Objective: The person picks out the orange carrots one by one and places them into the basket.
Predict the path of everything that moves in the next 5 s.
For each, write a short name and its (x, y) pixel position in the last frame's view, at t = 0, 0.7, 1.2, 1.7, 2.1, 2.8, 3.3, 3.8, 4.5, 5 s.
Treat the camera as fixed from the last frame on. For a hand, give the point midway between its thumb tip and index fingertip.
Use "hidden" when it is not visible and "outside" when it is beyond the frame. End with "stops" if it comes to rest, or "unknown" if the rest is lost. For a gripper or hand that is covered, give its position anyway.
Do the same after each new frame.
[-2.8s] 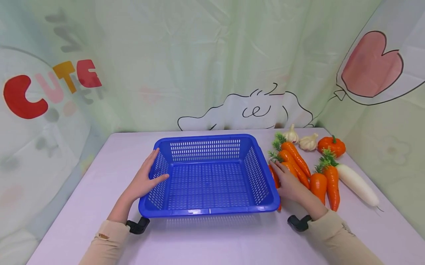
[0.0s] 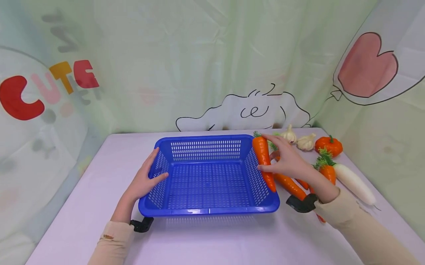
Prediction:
orange carrot with green top: (264, 161) (239, 158) (221, 161) (205, 159) (197, 163) (184, 168) (178, 175) (177, 178) (174, 183) (174, 184)
right hand: (269, 150) (244, 147) (225, 150) (210, 150) (202, 155) (188, 160) (183, 167) (181, 171) (179, 174) (178, 175)

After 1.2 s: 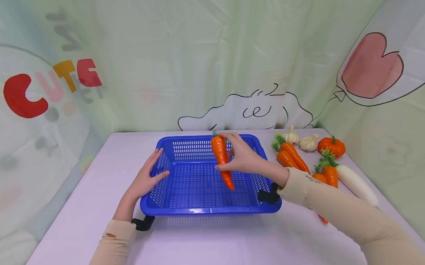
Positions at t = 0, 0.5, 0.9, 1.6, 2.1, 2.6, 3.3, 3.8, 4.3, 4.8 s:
orange carrot with green top: (222, 160) (207, 158) (198, 163) (185, 167) (179, 174) (178, 177) (175, 182) stops
right hand: (227, 150) (212, 149) (204, 155) (190, 159) (184, 166) (183, 171) (180, 174) (180, 174) (180, 171) (186, 170)

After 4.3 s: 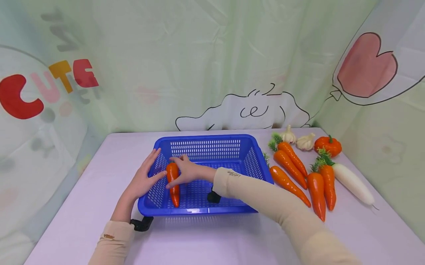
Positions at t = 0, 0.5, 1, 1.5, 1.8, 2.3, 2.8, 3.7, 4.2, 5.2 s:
right hand: (178, 171) (184, 170) (192, 170) (209, 163) (221, 160) (241, 156) (261, 155) (289, 157) (290, 167) (288, 180)

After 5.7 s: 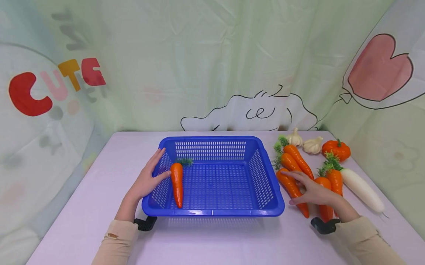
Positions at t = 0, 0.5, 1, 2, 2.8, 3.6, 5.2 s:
orange carrot with green top: (293, 191) (290, 190) (290, 188) (289, 170) (259, 158) (234, 154) (193, 166)
right hand: (294, 186) (293, 183) (296, 179) (297, 159) (266, 148) (241, 145) (198, 159)

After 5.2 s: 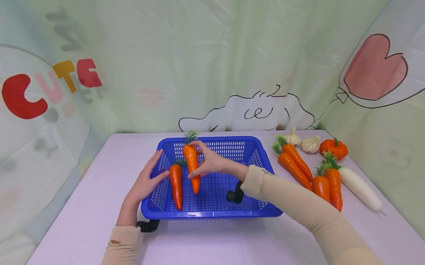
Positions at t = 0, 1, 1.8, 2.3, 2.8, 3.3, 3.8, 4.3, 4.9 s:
orange carrot with green top: (193, 167) (187, 179) (189, 184) stops
right hand: (198, 160) (192, 172) (195, 177) (195, 177) (200, 174) (207, 170) (224, 170) (248, 167) (274, 169)

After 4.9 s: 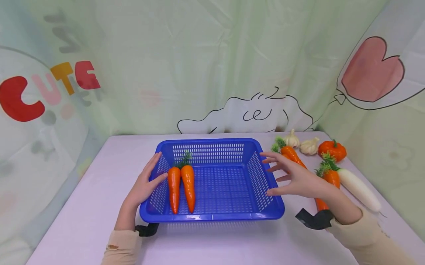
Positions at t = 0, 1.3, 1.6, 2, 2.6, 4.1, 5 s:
right hand: (274, 171) (312, 164) (319, 166) (333, 168) (341, 177) (338, 185) (340, 178)

